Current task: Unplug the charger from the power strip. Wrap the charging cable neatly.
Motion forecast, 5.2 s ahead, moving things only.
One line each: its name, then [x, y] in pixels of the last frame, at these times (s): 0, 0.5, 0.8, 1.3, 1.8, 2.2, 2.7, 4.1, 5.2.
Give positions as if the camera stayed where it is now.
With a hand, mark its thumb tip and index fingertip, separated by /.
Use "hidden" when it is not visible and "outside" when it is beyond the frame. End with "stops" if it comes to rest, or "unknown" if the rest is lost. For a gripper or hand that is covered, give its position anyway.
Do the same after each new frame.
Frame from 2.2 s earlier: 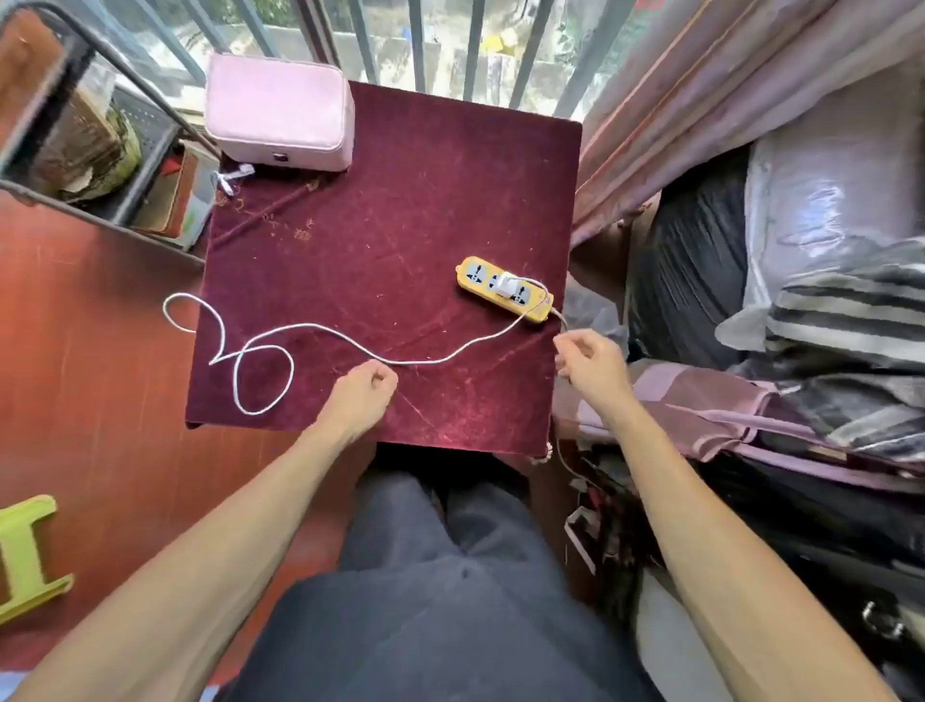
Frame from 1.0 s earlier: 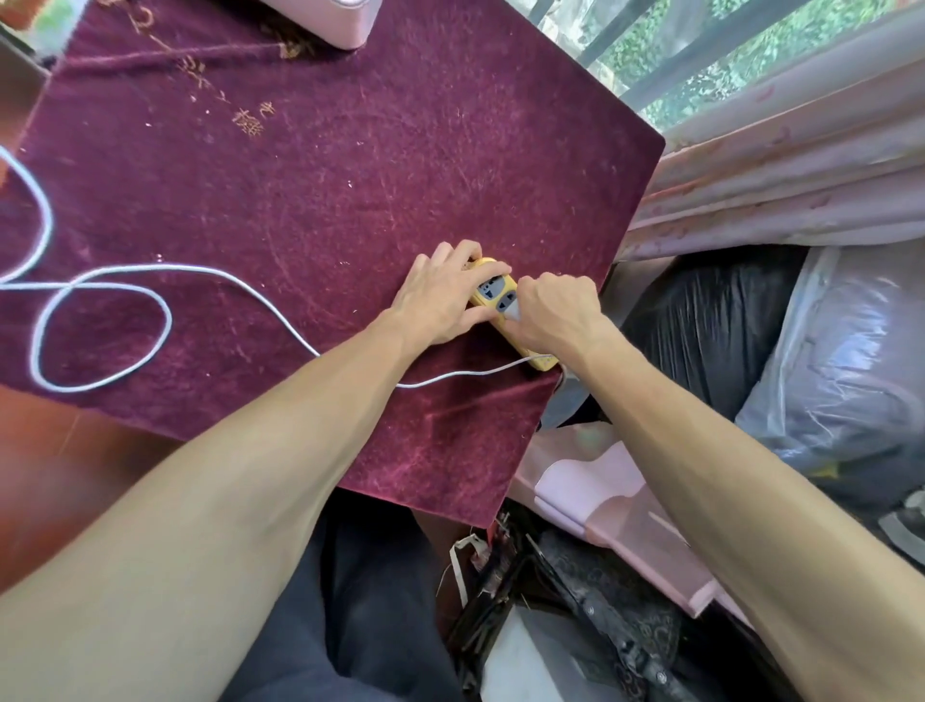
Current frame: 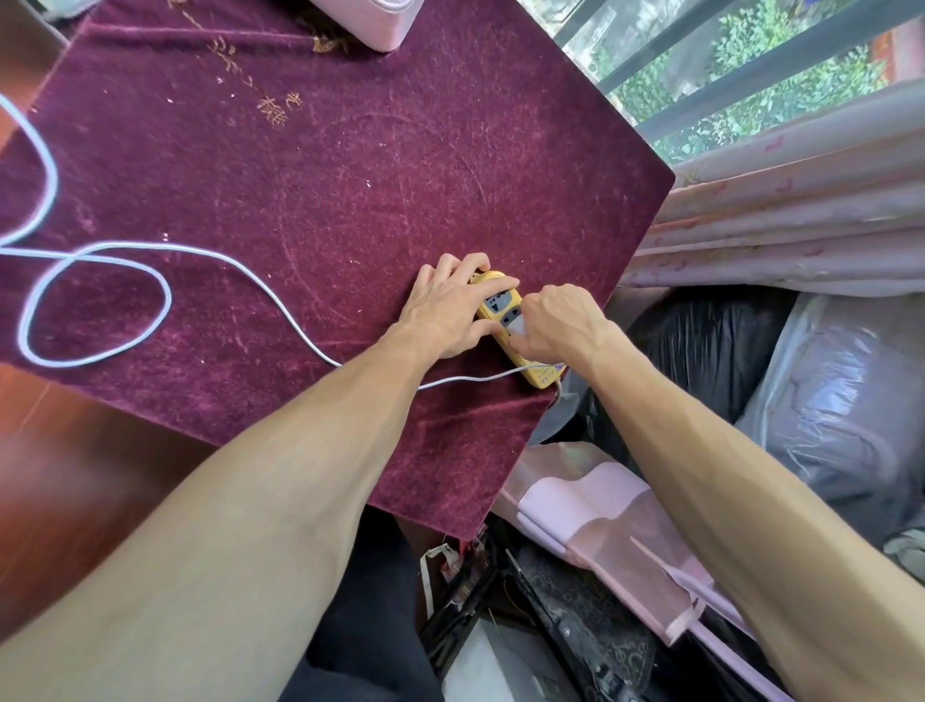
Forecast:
white charger plug: [517, 326] [575, 371] outside hidden hidden hidden [378, 269] outside outside
white charging cable: [162, 246] [178, 258] [93, 430] outside outside [40, 554] [338, 399] hidden hidden
left hand: [501, 324]/[513, 278] [500, 325]/[494, 281] outside unknown
right hand: [503, 323]/[542, 316] [545, 393]/[549, 374] outside outside unknown

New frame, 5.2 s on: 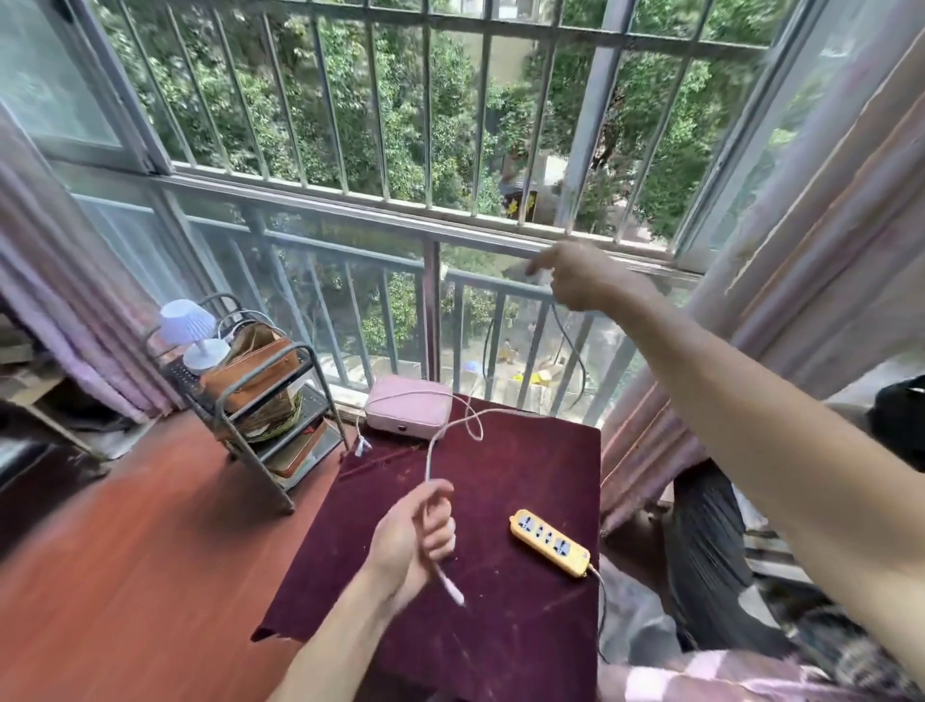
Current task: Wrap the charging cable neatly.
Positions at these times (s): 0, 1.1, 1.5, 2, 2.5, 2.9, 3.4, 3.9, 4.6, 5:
white charging cable: [471, 417] [517, 550] [503, 505] [534, 504] [587, 519] [590, 502] [583, 477] [586, 504] [524, 540] [573, 521]
left hand: [443, 491]/[454, 497] [580, 445]/[604, 436] [530, 430]/[548, 420] [587, 502]/[597, 503] [597, 458]/[658, 580] [680, 579]/[689, 613] [659, 537]/[677, 564] [632, 452]/[642, 521] [562, 463]/[576, 477] [598, 457]/[645, 522]
right hand: [562, 283]/[524, 274] [512, 495]/[501, 479] [519, 566]/[510, 546] [583, 482]/[579, 489] [625, 434]/[611, 447] [592, 419]/[567, 439] [578, 475]/[541, 474] [587, 453]/[588, 459] [556, 589]/[570, 586] [606, 452]/[600, 459]

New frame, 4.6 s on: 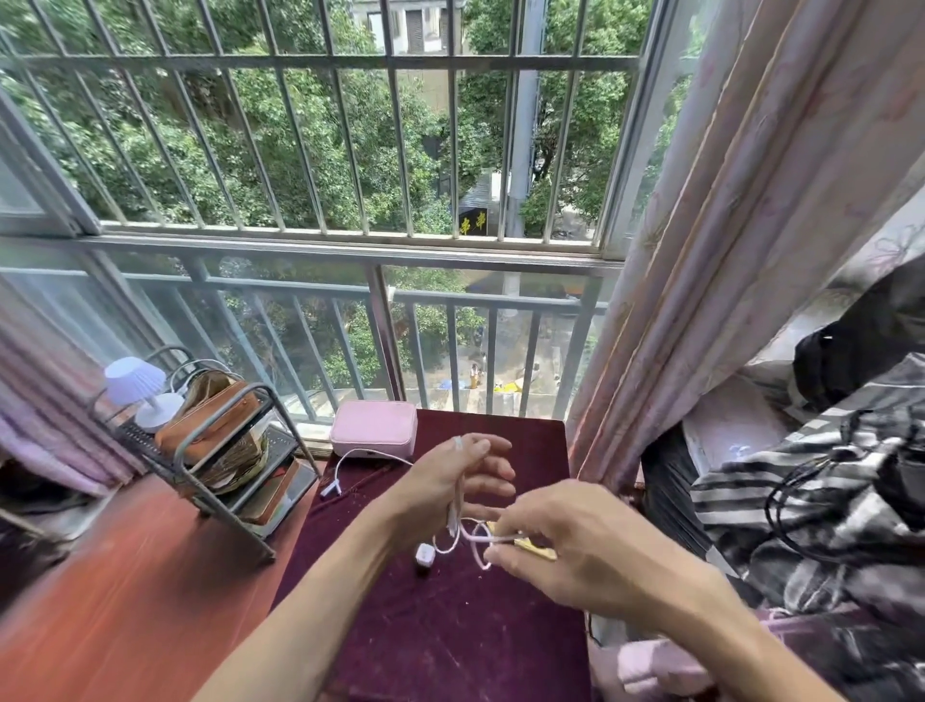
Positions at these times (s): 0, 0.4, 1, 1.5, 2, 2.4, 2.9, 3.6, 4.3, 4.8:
white charging cable: [461, 521] [502, 494] [497, 475] [473, 477] [501, 476] [495, 473] [473, 457] [480, 462] [485, 452] [470, 453]
left hand: [493, 446]/[511, 458] [516, 431]/[567, 484] [545, 437]/[578, 433] [497, 430]/[514, 407] [525, 430]/[559, 476] [520, 425]/[525, 458] [489, 405]/[507, 405] [520, 434]/[532, 462] [518, 406]/[505, 444] [504, 410]/[494, 449]
right hand: [482, 554]/[501, 552] [524, 426]/[520, 434] [509, 444]/[493, 451] [487, 530]/[515, 557] [522, 419]/[522, 419] [522, 411]/[510, 417] [477, 498]/[463, 514] [521, 402]/[514, 416] [517, 405]/[496, 416] [555, 393]/[527, 379]

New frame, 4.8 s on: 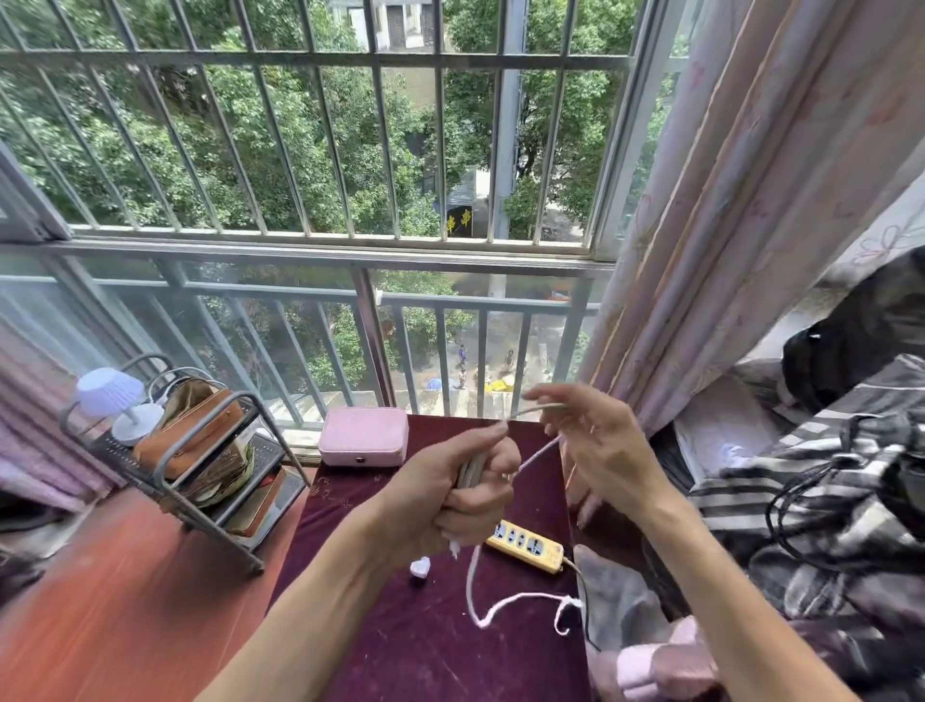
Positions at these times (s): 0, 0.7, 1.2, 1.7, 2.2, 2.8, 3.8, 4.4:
white charging cable: [471, 475] [466, 450] [476, 482] [495, 487] [493, 492] [514, 483] [482, 450] [492, 477]
left hand: [506, 430]/[498, 474] [492, 401]/[497, 426] [511, 465]/[527, 495] [506, 430]/[512, 501] [534, 450]/[534, 490] [521, 424]/[511, 485] [509, 439]/[522, 493] [510, 428]/[511, 483]
right hand: [556, 406]/[527, 393] [475, 491]/[473, 500] [476, 513]/[489, 507] [508, 433]/[469, 428] [519, 400]/[479, 468] [525, 383]/[526, 455] [489, 497]/[505, 509] [513, 448]/[514, 447]

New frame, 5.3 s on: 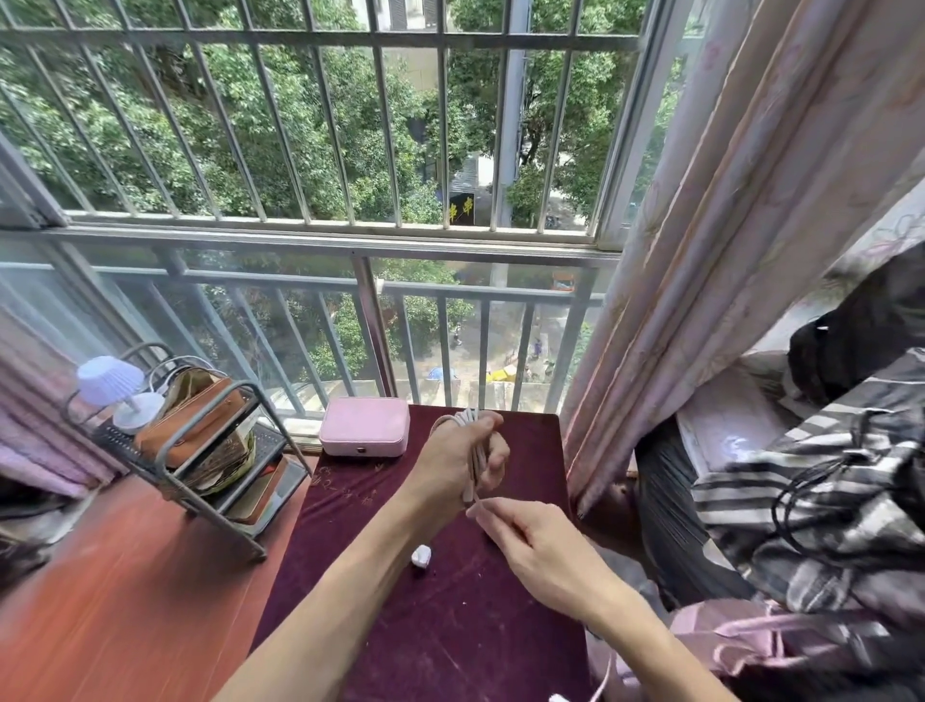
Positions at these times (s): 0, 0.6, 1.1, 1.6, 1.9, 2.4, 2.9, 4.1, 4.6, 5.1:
white charging cable: [476, 452] [501, 471] [507, 463] [457, 458] [461, 471] [476, 483] [507, 491] [513, 469] [492, 442] [505, 441]
left hand: [488, 423]/[501, 428] [534, 474]/[518, 521] [483, 420]/[461, 459] [452, 403]/[466, 416] [475, 435]/[489, 454] [506, 481]/[511, 519] [502, 442]/[514, 515] [514, 401]/[513, 471] [463, 398]/[474, 433] [475, 407]/[500, 457]
right hand: [476, 511]/[475, 537] [507, 482]/[523, 474] [524, 413]/[517, 430] [485, 499]/[483, 505] [481, 511]/[493, 517] [499, 503]/[480, 515] [497, 435]/[512, 468] [528, 417]/[514, 454] [504, 411]/[487, 450] [516, 420]/[529, 436]

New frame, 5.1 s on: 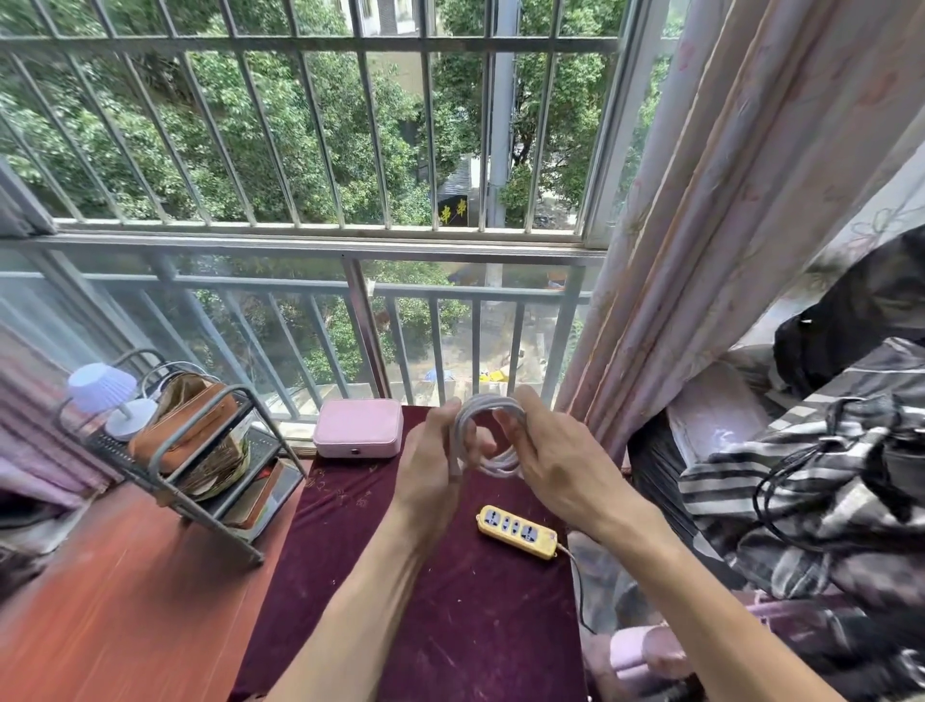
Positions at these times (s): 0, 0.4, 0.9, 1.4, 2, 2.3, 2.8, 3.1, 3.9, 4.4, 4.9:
white charging cable: [487, 434] [493, 469] [492, 454] [488, 439] [497, 441] [496, 452] [495, 463] [491, 466] [498, 462] [501, 461] [494, 477]
left hand: [457, 402]/[482, 449] [494, 411]/[507, 451] [466, 408]/[454, 455] [467, 400]/[456, 451] [479, 416]/[469, 451] [481, 427]/[478, 464] [482, 439]/[461, 475] [476, 436]/[454, 475] [464, 412]/[484, 454] [483, 415]/[489, 460] [469, 427]/[466, 475]
right hand: [498, 413]/[511, 429] [490, 454]/[486, 431] [521, 438]/[517, 412] [503, 453]/[513, 411] [500, 453]/[501, 385] [497, 468]/[483, 411] [479, 482]/[476, 448] [483, 482]/[473, 425] [497, 456]/[493, 417] [499, 468]/[487, 417] [508, 420]/[499, 411]

